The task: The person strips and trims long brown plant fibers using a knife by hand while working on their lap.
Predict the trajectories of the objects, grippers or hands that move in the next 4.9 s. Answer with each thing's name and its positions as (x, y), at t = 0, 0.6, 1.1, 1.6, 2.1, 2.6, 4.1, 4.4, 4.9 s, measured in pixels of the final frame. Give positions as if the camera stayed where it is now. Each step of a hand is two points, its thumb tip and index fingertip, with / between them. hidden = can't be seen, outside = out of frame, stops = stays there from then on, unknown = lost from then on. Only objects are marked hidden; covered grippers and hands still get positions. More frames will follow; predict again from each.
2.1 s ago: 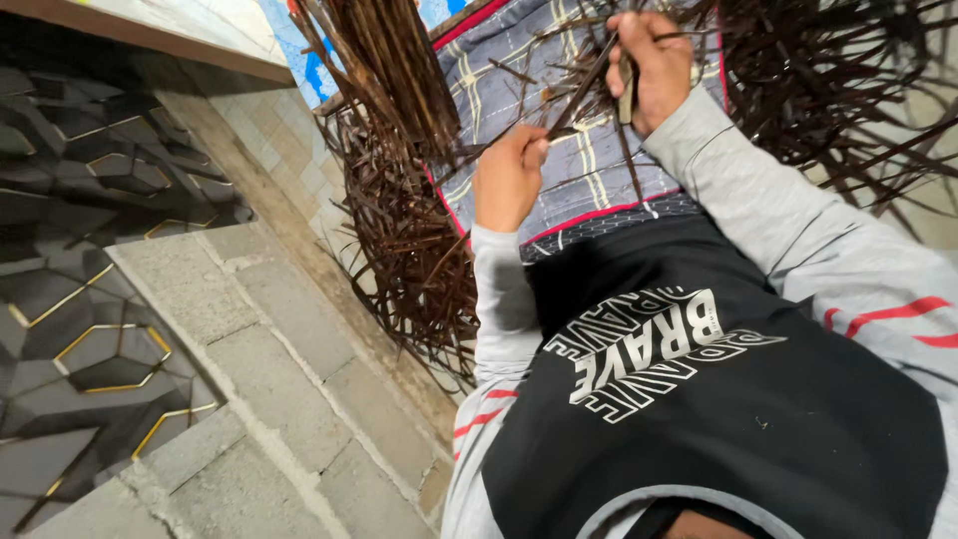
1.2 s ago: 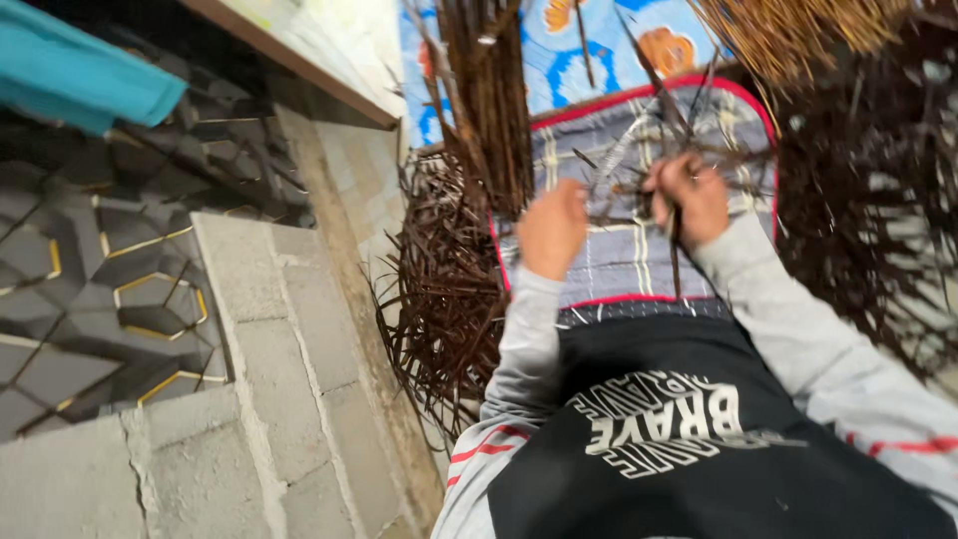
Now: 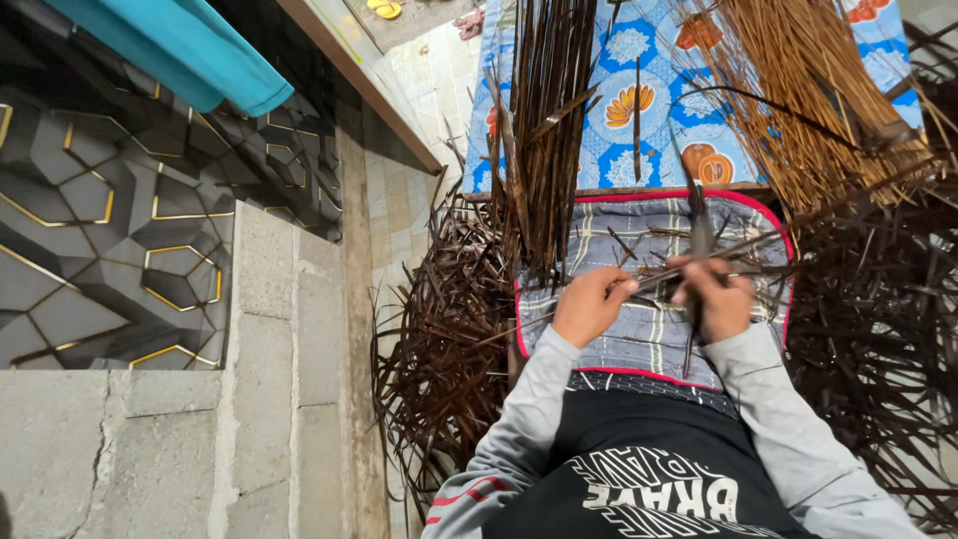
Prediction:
small knife with pale handle: (700, 247) (708, 254) (656, 278) (650, 286) (665, 281) (666, 269) (709, 264) stops
long thin brown plant fiber: (711, 256) (776, 242) (774, 200) (767, 219) (725, 240) (712, 236) (684, 274) (670, 268) (683, 268)
left hand: (633, 284)/(633, 281) (642, 290)/(646, 283) (651, 283)/(653, 290) (645, 287)/(642, 288) (663, 288)/(667, 295) (655, 284)/(659, 295) (629, 299)/(634, 299) (612, 301)/(616, 279) (611, 293)/(611, 290)
right hand: (683, 264)/(680, 266) (693, 262)/(688, 262) (653, 297)/(650, 263) (652, 296)/(646, 290) (657, 293)/(670, 315) (663, 281)/(662, 290) (702, 256)/(690, 258) (705, 259)/(698, 252) (710, 259)/(705, 254)

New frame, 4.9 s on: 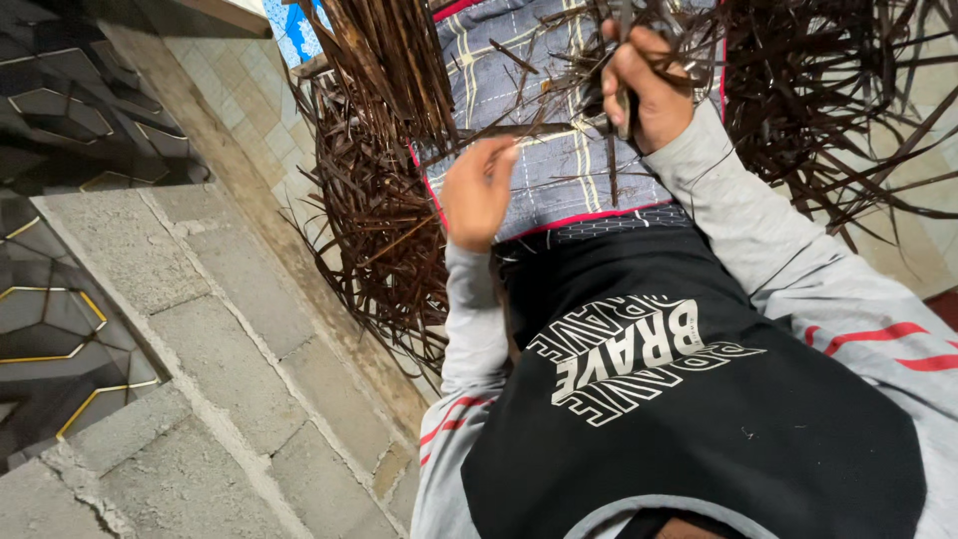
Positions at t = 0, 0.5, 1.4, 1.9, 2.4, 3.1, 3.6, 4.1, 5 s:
small knife with pale handle: (624, 60) (631, 64) (622, 69) (656, 63) (647, 64) (593, 99) (557, 125) (578, 115) (599, 90)
long thin brown plant fiber: (587, 75) (589, 87) (605, 74) (611, 89) (593, 70) (617, 58) (602, 69) (589, 64) (569, 80)
left hand: (512, 147)/(513, 139) (527, 151)/(528, 145) (550, 119)/(559, 115) (556, 148)/(563, 148) (547, 122)/(548, 112) (550, 118)/(553, 111) (532, 116)/(543, 111) (536, 127)/(549, 129) (540, 128)/(548, 127)
right hand: (616, 49)/(609, 43) (626, 36)/(625, 37) (618, 53)/(596, 42) (666, 12)/(650, 49) (668, 25)/(644, 55) (608, 96)/(560, 70) (567, 140)/(537, 89) (568, 133)/(548, 80) (590, 88)/(570, 45)

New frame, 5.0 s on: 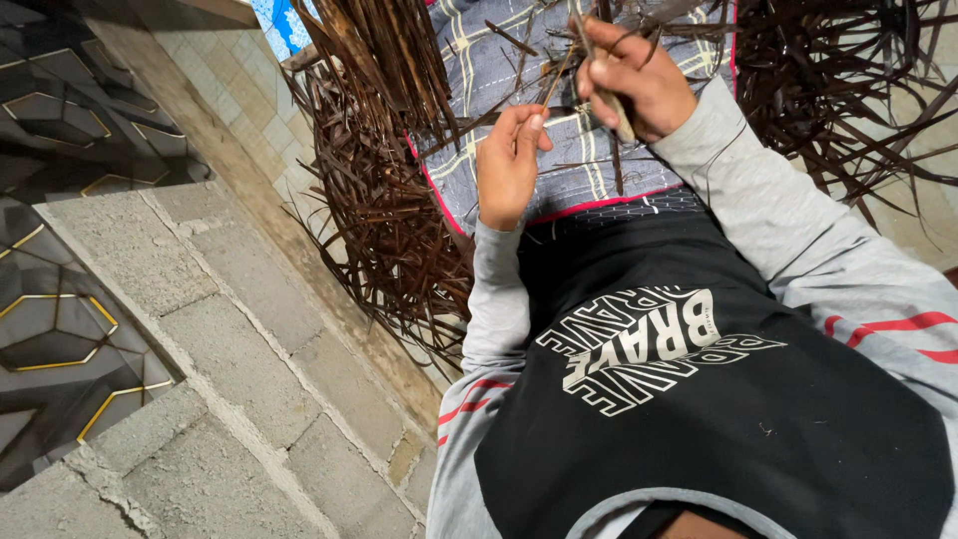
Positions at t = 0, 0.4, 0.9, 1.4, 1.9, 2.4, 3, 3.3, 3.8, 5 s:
small knife with pale handle: (599, 72) (622, 64) (628, 42) (605, 66) (606, 72) (612, 72) (631, 58) (571, 60) (635, 58) (613, 75)
long thin brown plant fiber: (566, 63) (570, 59) (576, 44) (572, 38) (573, 44) (573, 45) (581, 50) (591, 37) (583, 44) (574, 54)
left hand: (537, 115)/(546, 113) (531, 115)/(541, 111) (530, 99)/(539, 95) (539, 71)/(547, 52) (542, 72)/(548, 52) (542, 74)/(548, 51) (546, 74)/(550, 55) (554, 70)/(557, 57) (547, 75)/(559, 61) (540, 92)/(546, 75)
right hand: (588, 71)/(566, 25) (608, 41)/(590, 4) (614, 13)/outside (585, 47)/(585, 9) (581, 50)/(578, 25) (593, 44)/(600, 54) (618, 19)/(621, 45) (572, 74)/(551, 37) (627, 12)/(627, 33) (599, 61)/(575, 25)

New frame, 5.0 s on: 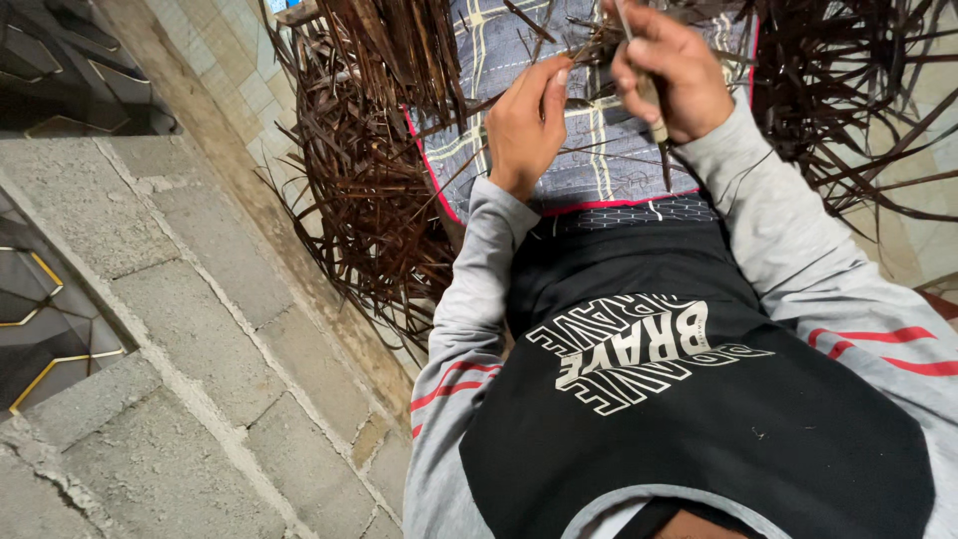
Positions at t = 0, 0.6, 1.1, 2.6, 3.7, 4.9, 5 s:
small knife with pale handle: (639, 67) (665, 68) (663, 75) (663, 75) (690, 52) (644, 98) (652, 84)
long thin brown plant fiber: (602, 40) (602, 38) (607, 43) outside outside outside outside
left hand: (561, 76)/(568, 60) (561, 80)/(573, 70) (570, 81)/(581, 70) (589, 88)/(601, 84) (578, 91)/(586, 85) (569, 94)/(576, 92) (570, 95)/(575, 92)
right hand: (628, 52)/(606, 9) (655, 51)/(618, 5) (653, 57)/(623, 11) (669, 62)/(645, 29) (699, 36)/outside (644, 72)/(618, 59) (655, 60)/(631, 56)

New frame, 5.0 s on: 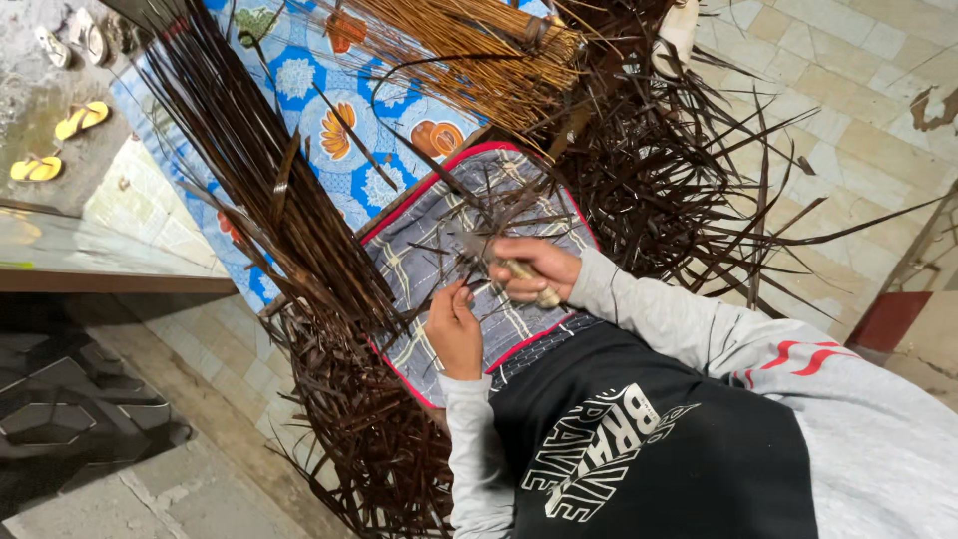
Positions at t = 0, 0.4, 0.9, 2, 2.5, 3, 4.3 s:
small knife with pale handle: (501, 260) (492, 263) (487, 273) hidden (496, 210) (464, 286) (506, 223)
long thin brown plant fiber: (539, 187) (505, 196) (492, 196) (473, 213) (444, 232) (450, 228) (479, 243)
left hand: (460, 287)/(464, 284) (459, 289)/(465, 287) (452, 289)/(459, 289) (468, 285)/(466, 268) (434, 295)/(427, 278) (453, 285)/(457, 278) (476, 313)/(479, 317)
right hand: (495, 247)/(479, 252) (484, 250)/(461, 248) (474, 254)/(468, 266) (474, 276)/(475, 273) (506, 221)/(511, 175) (481, 303)/(453, 263) (488, 216)/(475, 197)

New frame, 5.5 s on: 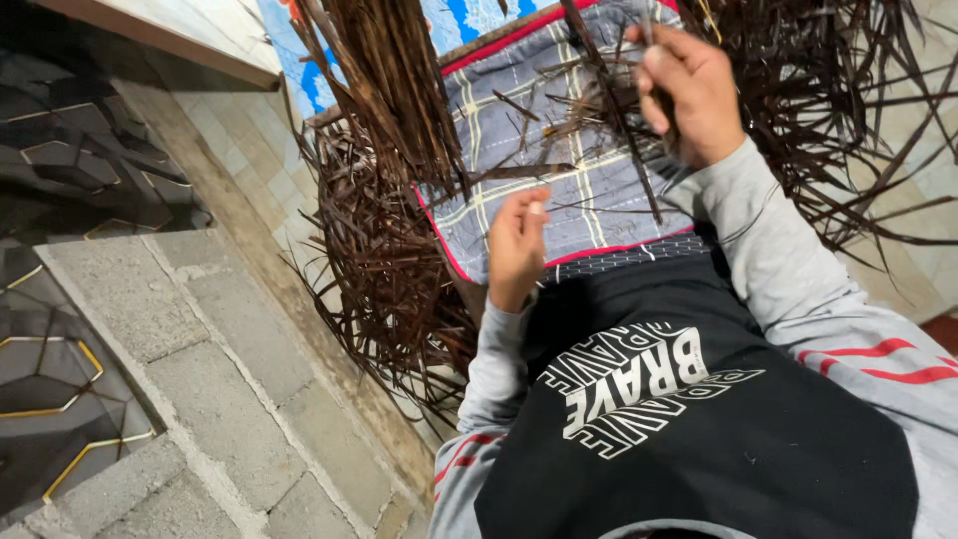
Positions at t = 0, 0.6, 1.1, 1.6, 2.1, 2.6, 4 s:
small knife with pale handle: (654, 67) (609, 82) (602, 99) (612, 103) outside (670, 31) (553, 128)
long thin brown plant fiber: (606, 112) (594, 109) (587, 110) (565, 150) hidden hidden hidden
left hand: (533, 205)/(545, 191) (543, 205)/(552, 190) (538, 204)/(546, 193) (497, 185)/(514, 161) (461, 147)/(454, 127) (402, 165)/(381, 136) (359, 150)/(346, 139)
right hand: (648, 53)/(633, 29) (613, 85)/(596, 67) (589, 116)/(576, 113) (595, 127)/(601, 139) outside (654, 61)/(681, 25) (556, 154)/(560, 144)

